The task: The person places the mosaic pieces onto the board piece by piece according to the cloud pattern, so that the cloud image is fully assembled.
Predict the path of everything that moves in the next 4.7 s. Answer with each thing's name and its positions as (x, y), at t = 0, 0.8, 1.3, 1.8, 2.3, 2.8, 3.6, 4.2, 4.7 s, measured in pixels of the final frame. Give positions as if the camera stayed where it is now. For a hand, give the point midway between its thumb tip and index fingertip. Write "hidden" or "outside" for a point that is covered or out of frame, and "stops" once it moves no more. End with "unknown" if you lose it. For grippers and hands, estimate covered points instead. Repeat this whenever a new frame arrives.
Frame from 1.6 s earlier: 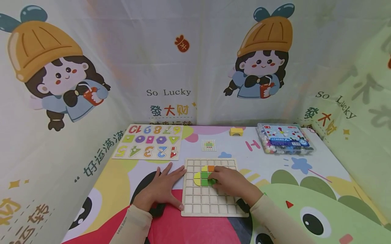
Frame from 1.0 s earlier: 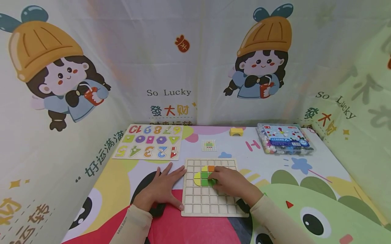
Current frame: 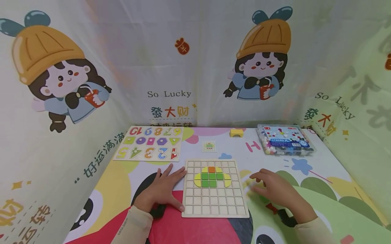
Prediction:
green square tile: hidden (264, 198) (264, 196) (264, 195) (267, 194) (267, 193) (270, 192) (265, 185) (239, 180)
right hand: (251, 187) (265, 202) (264, 202) (264, 201) (266, 199) (269, 198) (270, 197) (264, 188) (239, 183)

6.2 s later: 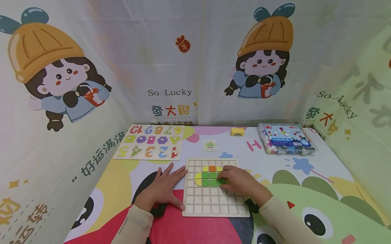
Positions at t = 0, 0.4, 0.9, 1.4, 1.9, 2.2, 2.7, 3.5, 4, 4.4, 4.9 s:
red triangle tile: (274, 202) (274, 202) (274, 202) (274, 202) (274, 202) (274, 202) (275, 202) (274, 199) (258, 190) (229, 185) (209, 191)
right hand: (220, 186) (220, 186) (227, 183) (249, 184) (270, 195) (276, 202) (275, 205) (272, 206) (257, 196) (228, 191) (208, 197)

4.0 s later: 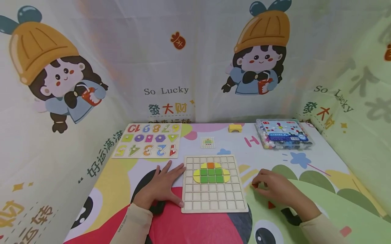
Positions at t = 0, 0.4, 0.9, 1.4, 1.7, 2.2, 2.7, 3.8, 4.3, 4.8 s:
red triangle tile: (255, 186) (227, 182) (207, 188) stops
right hand: (255, 191) (226, 188) (206, 194) (203, 194) (203, 195) (210, 192) (242, 186) (270, 209) stops

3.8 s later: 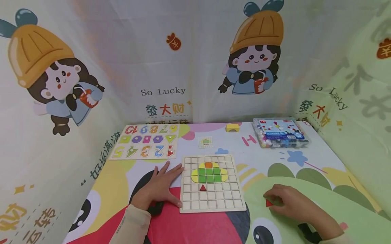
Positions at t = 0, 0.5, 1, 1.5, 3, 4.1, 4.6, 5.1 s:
red triangle tile: (269, 203) (267, 202) (269, 199) (264, 189) (210, 187) stops
right hand: (267, 207) (266, 205) (267, 204) (263, 195) (209, 192) (220, 187) (260, 192) (285, 198)

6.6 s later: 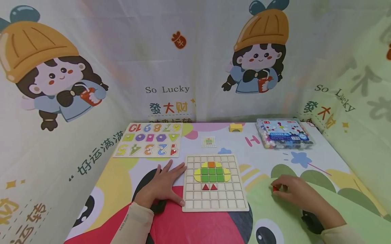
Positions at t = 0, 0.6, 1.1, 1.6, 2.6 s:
red triangle tile: (276, 188) (243, 179) (228, 179) (222, 183) hidden
right hand: (273, 193) (241, 184) (227, 186) (219, 189) unknown

